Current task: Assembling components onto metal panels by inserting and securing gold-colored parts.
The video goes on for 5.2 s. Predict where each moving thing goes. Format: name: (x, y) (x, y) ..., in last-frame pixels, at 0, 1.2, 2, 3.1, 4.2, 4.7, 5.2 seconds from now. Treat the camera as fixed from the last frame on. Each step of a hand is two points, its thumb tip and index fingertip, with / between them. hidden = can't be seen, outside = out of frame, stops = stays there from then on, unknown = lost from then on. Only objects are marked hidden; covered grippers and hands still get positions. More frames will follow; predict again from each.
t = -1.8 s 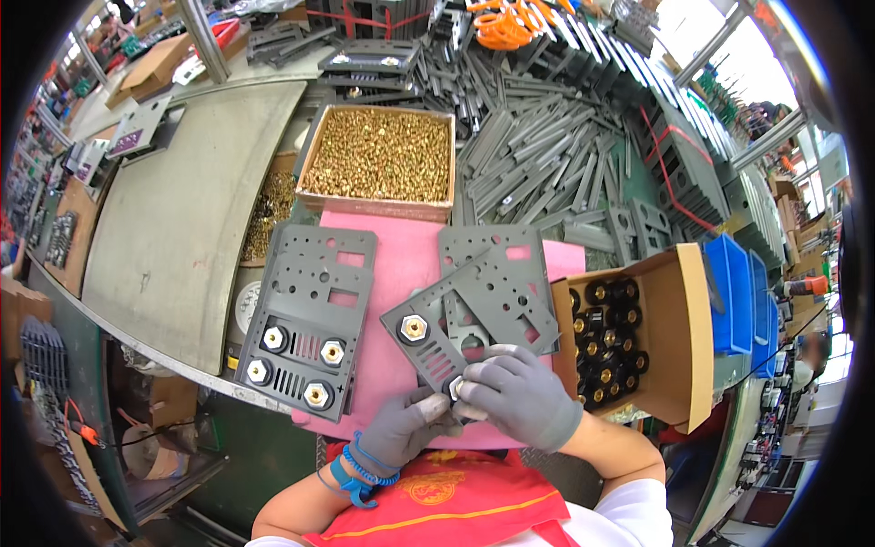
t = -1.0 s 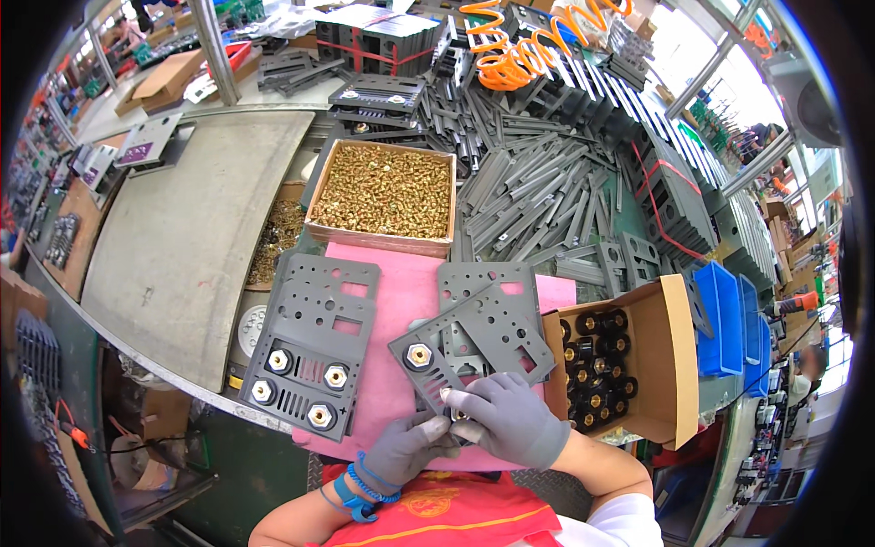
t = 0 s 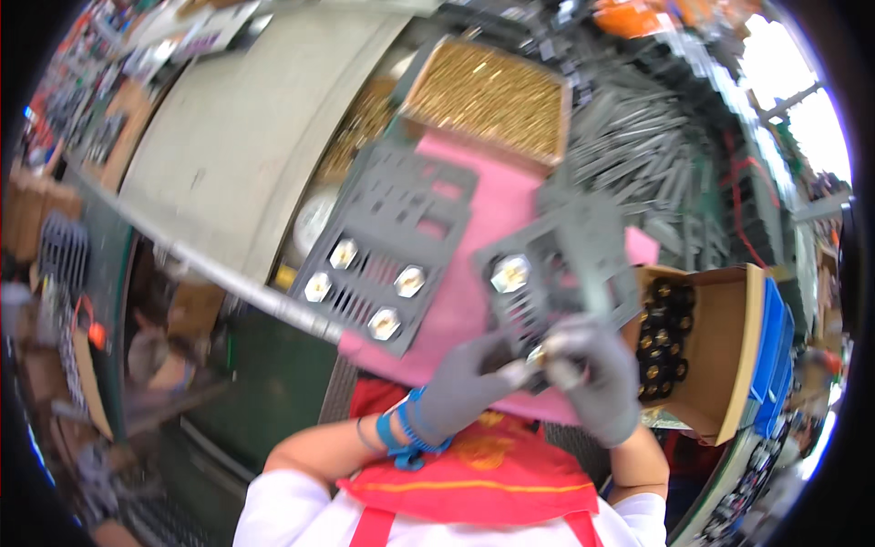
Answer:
gray perforated metal panel: (558, 280) (393, 215) stops
gray perforated metal panel: hidden (524, 309) (534, 334) (527, 281) (536, 300) (529, 329) (529, 329)
black and brass socket with hex nut: (550, 358) (400, 276) stops
black and brass socket with hex nut: hidden hidden hidden hidden hidden (494, 413) (475, 432)
left hand: (528, 370)/(534, 358) (471, 393)/(460, 362) (479, 412)/(498, 397) (533, 380)/(523, 366) (491, 382)/(502, 383) (467, 407)/(492, 403) (441, 418)/(467, 429)
right hand: (551, 373)/(549, 344) (567, 249)/(562, 211) (646, 332)/(646, 289) (585, 349)/(604, 299) (496, 460)/(485, 463) (484, 440)/(506, 422) (469, 456)/(484, 436)

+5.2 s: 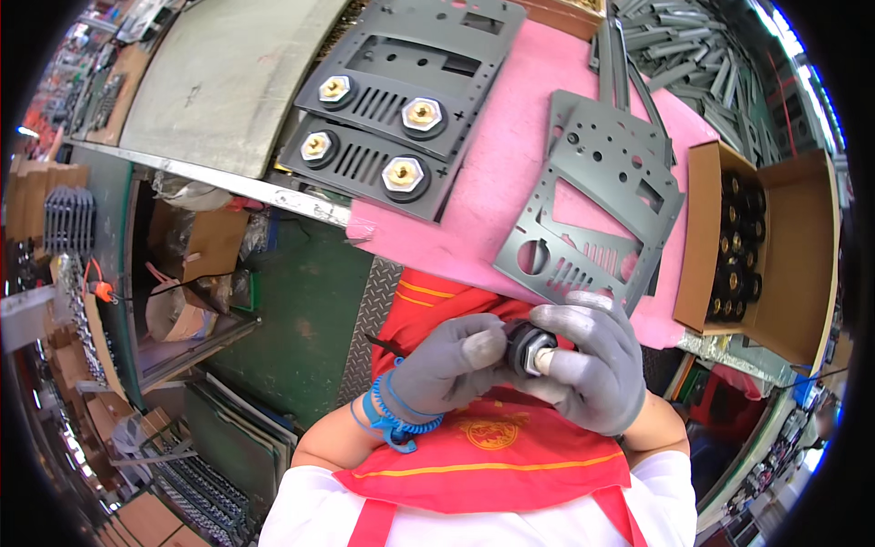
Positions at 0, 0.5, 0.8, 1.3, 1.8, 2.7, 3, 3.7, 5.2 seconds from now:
gray perforated metal panel: (596, 216) (579, 251) (577, 255) (578, 243) (585, 244) (587, 244) (583, 246) (589, 247) (584, 193)
black and brass socket with hex nut: (530, 350) (572, 281) (570, 284) (544, 316) (547, 314) (538, 316) (533, 315) (549, 315) (524, 225)
left hand: (484, 328)/(517, 348) (491, 318)/(533, 311) (495, 328)/(537, 314) (501, 317)/(539, 311) (509, 314)/(548, 309) (501, 318)/(545, 306) (492, 310)/(543, 306) (505, 319)/(548, 313) (490, 304)/(446, 232)
right hand: (521, 385)/(546, 353) (570, 305)/(581, 283) (566, 312)/(577, 286) (558, 345)/(563, 316) (559, 347)/(562, 317) (563, 344)/(560, 322) (544, 352)/(542, 324) (570, 337)/(564, 309) (721, 293)/(743, 255)

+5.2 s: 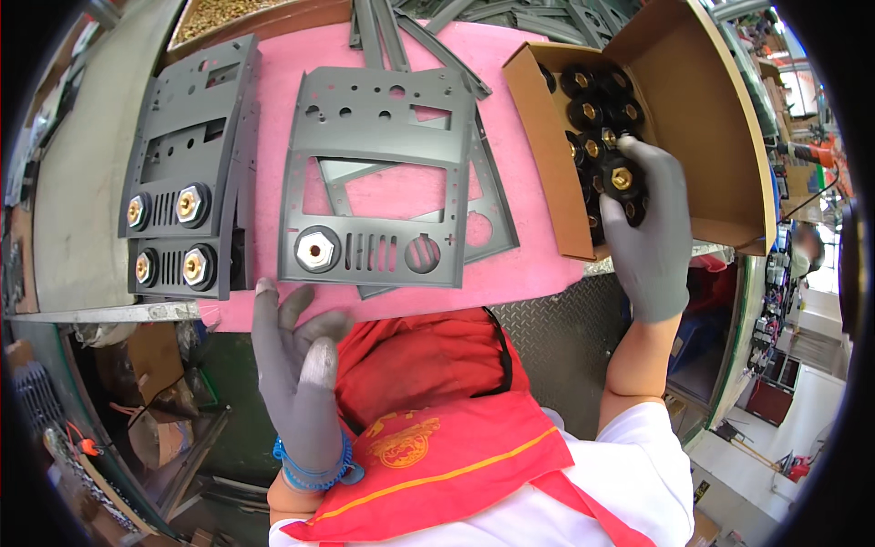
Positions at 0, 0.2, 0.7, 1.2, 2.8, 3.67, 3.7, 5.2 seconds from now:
gray perforated metal panel: (383, 181) (383, 181) (383, 181) (383, 181) (388, 250) (381, 258) (385, 257) (415, 218)
black and brass socket with hex nut: (317, 249) (317, 249) (317, 249) (317, 249) (320, 293) (311, 304) (312, 306) (338, 263)
black and brass socket with hex nut: (622, 178) (532, 274) (404, 350) (370, 386) (388, 261) (431, 321) (433, 326) (445, 309)
left hand: (324, 339)/(275, 283) (360, 384)/(348, 356) (414, 392)/(375, 359) (328, 412)/(363, 367) (385, 336)/(416, 302) (400, 358)/(418, 317) (398, 360)/(417, 314) (413, 325)/(444, 304)
right hand: (611, 198)/(617, 146) (538, 304)/(518, 228) (415, 378)/(413, 321) (458, 252)/(443, 223) (404, 288)/(397, 263) (454, 354)/(434, 317) (460, 365)/(436, 327) (459, 334)/(440, 300)

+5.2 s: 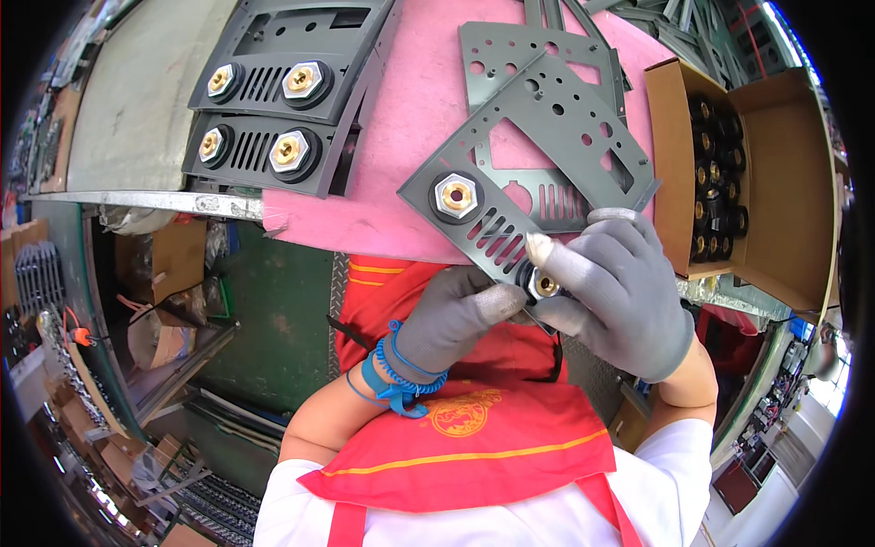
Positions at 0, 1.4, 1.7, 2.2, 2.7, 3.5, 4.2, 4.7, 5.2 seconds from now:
gray perforated metal panel: (530, 181) (266, 79) (295, 78) (273, 75) stops
gray perforated metal panel: (540, 116) (540, 116) (540, 116) (550, 124) (528, 172) (523, 170) (523, 170) (529, 199) (526, 219)
black and brass socket with hex nut: (455, 197) (192, 139) (194, 126) stops
black and brass socket with hex nut: (543, 280) (288, 145) (271, 137) stops
black and brass socket with hex nut: hidden hidden hidden hidden (726, 161) (495, 286) (442, 301) (504, 244) (510, 241)
left hand: (507, 287)/(534, 276) (115, 163)/(151, 139) (179, 108)/(195, 86) (529, 247)/(547, 225) (488, 293)/(500, 263) (450, 294)/(480, 269) (391, 304)/(455, 284) (409, 281)/(450, 277) (437, 312)/(496, 288)
right hand: (554, 310)/(553, 268) (251, 137)/(241, 97) (536, 119)/(502, 58) (710, 209)/(717, 161) (704, 175)/(728, 134) (496, 413)/(468, 428) (442, 337)/(452, 304) (500, 273)/(513, 244) (504, 269)/(521, 245)

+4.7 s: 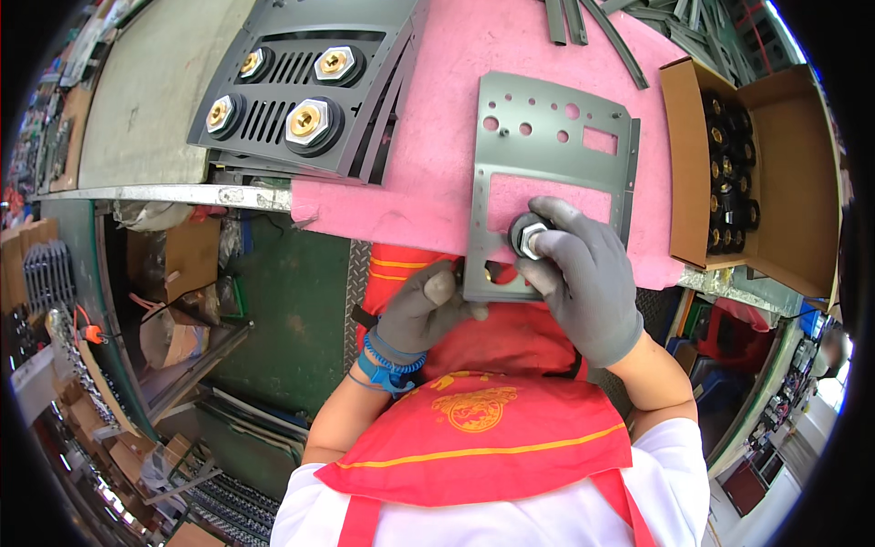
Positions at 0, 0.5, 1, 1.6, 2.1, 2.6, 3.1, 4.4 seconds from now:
gray perforated metal panel: (552, 194) (551, 213) (552, 200) (551, 197) (558, 193) stops
black and brass socket with hex nut: (532, 237) (537, 234) (504, 281) (504, 278) (515, 269) (514, 269) (516, 268) (523, 268)
left hand: (436, 275)/(475, 272) (467, 305)/(521, 282) (454, 291)/(513, 268) (459, 287)/(512, 274) (481, 278)/(527, 268) (475, 278)/(519, 271) (484, 278)/(527, 267) (486, 265)/(534, 257)
right hand: (527, 266)/(541, 236) (532, 261)/(549, 238) (521, 322)/(514, 281) (546, 301)/(528, 283) (526, 299)/(529, 275) (546, 302)/(535, 275) (530, 304)/(534, 275) (533, 306)/(532, 271)

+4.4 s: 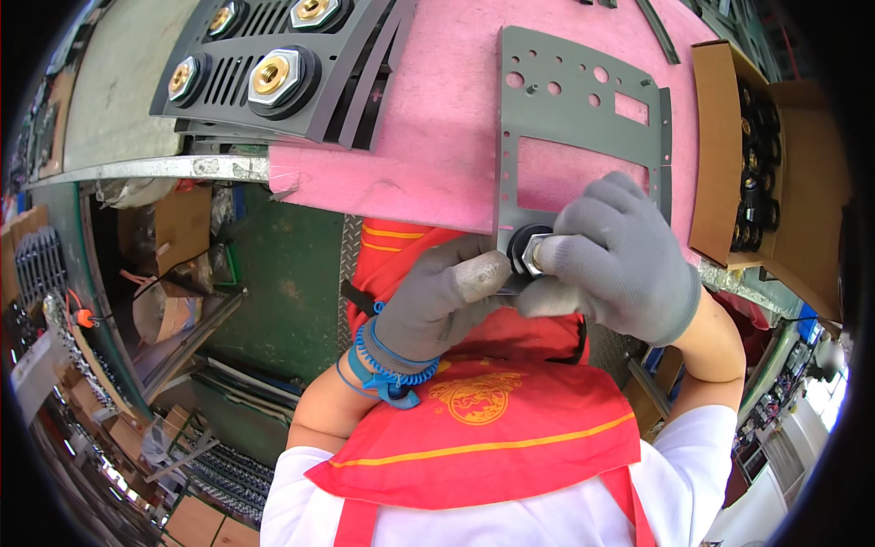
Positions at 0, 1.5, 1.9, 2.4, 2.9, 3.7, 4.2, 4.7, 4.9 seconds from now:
gray perforated metal panel: (582, 164) (580, 149) (558, 115) stops
black and brass socket with hex nut: (533, 252) (501, 205) (482, 159) stops
black and brass socket with hex nut: hidden (771, 152) (755, 121) (552, 241) (529, 257) (514, 272) (545, 284) (528, 293) (524, 291)
left hand: (492, 247)/(544, 236) (465, 246)/(473, 215) (424, 261)/(381, 172) (513, 253)/(504, 206) (473, 274)/(505, 245) (455, 301)/(506, 247) (485, 269)/(532, 264) (479, 267)/(540, 257) (466, 282)/(526, 278)
right hand: (541, 293)/(544, 256) (756, 142)/(770, 119) (744, 120)/(764, 92) (562, 297)/(602, 206) (574, 340)/(529, 355) (578, 279)/(620, 232) (548, 334)/(562, 308) (533, 337)/(553, 301) (522, 327)/(540, 300)

